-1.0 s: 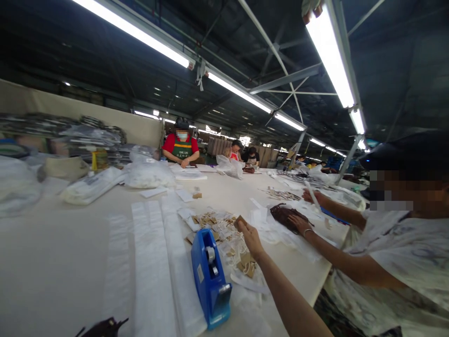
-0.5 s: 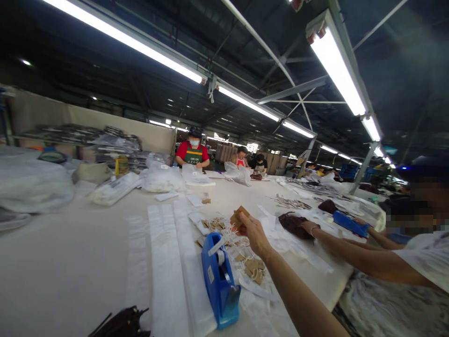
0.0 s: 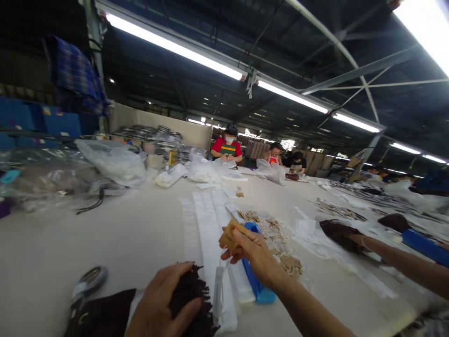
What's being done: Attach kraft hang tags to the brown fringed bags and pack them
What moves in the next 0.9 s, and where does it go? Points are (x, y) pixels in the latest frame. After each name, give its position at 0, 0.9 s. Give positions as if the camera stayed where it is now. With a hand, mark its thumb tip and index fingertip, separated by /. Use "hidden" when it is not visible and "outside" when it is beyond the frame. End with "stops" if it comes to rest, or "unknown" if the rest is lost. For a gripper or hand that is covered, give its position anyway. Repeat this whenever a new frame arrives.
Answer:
kraft hang tag with string: (231, 236) (197, 274)
brown fringed bag: (176, 286) outside
right hand: (235, 229)/(222, 232) (200, 269)/(187, 280)

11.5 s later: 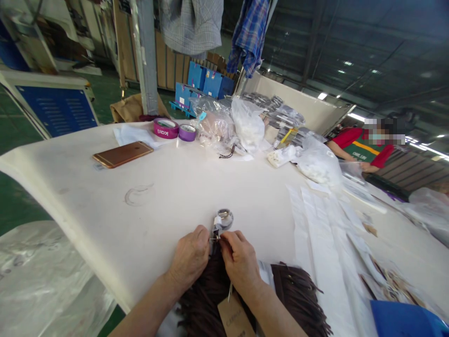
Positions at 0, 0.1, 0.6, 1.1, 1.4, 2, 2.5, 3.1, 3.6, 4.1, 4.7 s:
kraft hang tag with string: (234, 316) (234, 315) (233, 311) (234, 315) (234, 316) (235, 322) (231, 315) (233, 308) (233, 309) (233, 309) (231, 294)
left hand: (204, 239)/(208, 245) (203, 238)/(207, 244) (209, 239)/(211, 242) (208, 241)/(215, 239) (210, 237)/(211, 243) (206, 237)/(209, 241) (200, 236)/(203, 237) (194, 244)/(189, 256) (198, 243)/(198, 242) (209, 243)/(212, 241) (210, 247)/(211, 249)
right hand: (226, 242)/(218, 238) (227, 242)/(218, 239) (227, 241)/(219, 240) (227, 242)/(219, 241) (226, 242)/(218, 241) (223, 243)/(217, 244) (222, 245)/(214, 243) (216, 243)/(210, 237) (214, 241)/(208, 241) (215, 242)/(207, 242) (221, 284)/(229, 267)

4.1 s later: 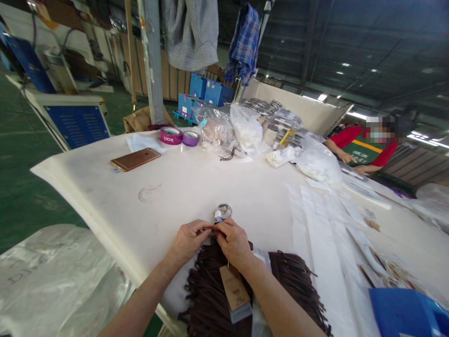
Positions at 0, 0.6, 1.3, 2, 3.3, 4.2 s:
kraft hang tag with string: (234, 286) (231, 272) (215, 258) (210, 248) hidden (160, 240)
left hand: (211, 232)/(215, 230) (213, 233)/(213, 236) (203, 230)/(199, 234) (209, 289)/(209, 272) unknown
right hand: (217, 232)/(210, 232) (223, 265)/(229, 252) (214, 255)/(216, 253) (210, 257)/(217, 255) (235, 241)/(229, 233) (240, 256)/(236, 253)

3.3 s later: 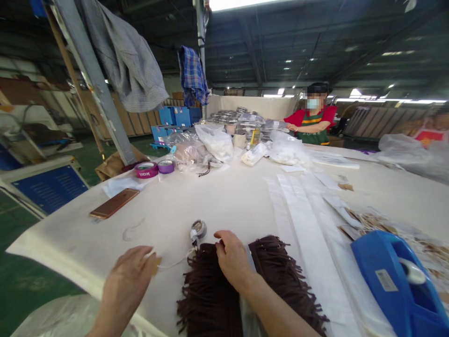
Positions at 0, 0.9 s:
right hand: (218, 247)/(212, 241) (226, 259)/(224, 257)

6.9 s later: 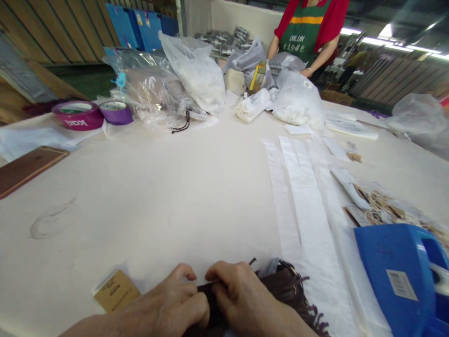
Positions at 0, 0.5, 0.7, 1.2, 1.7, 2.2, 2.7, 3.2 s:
brown fringed bag: (232, 314) (234, 313) (238, 314) (242, 318) outside (249, 326) (249, 324) outside
right hand: (221, 288)/(203, 284) (226, 292)/(211, 284) (235, 272)/(224, 265) (235, 263)/(226, 254) (245, 277)/(242, 277) (245, 236)/(250, 234) (245, 234)/(249, 236) (256, 281)/(248, 253)

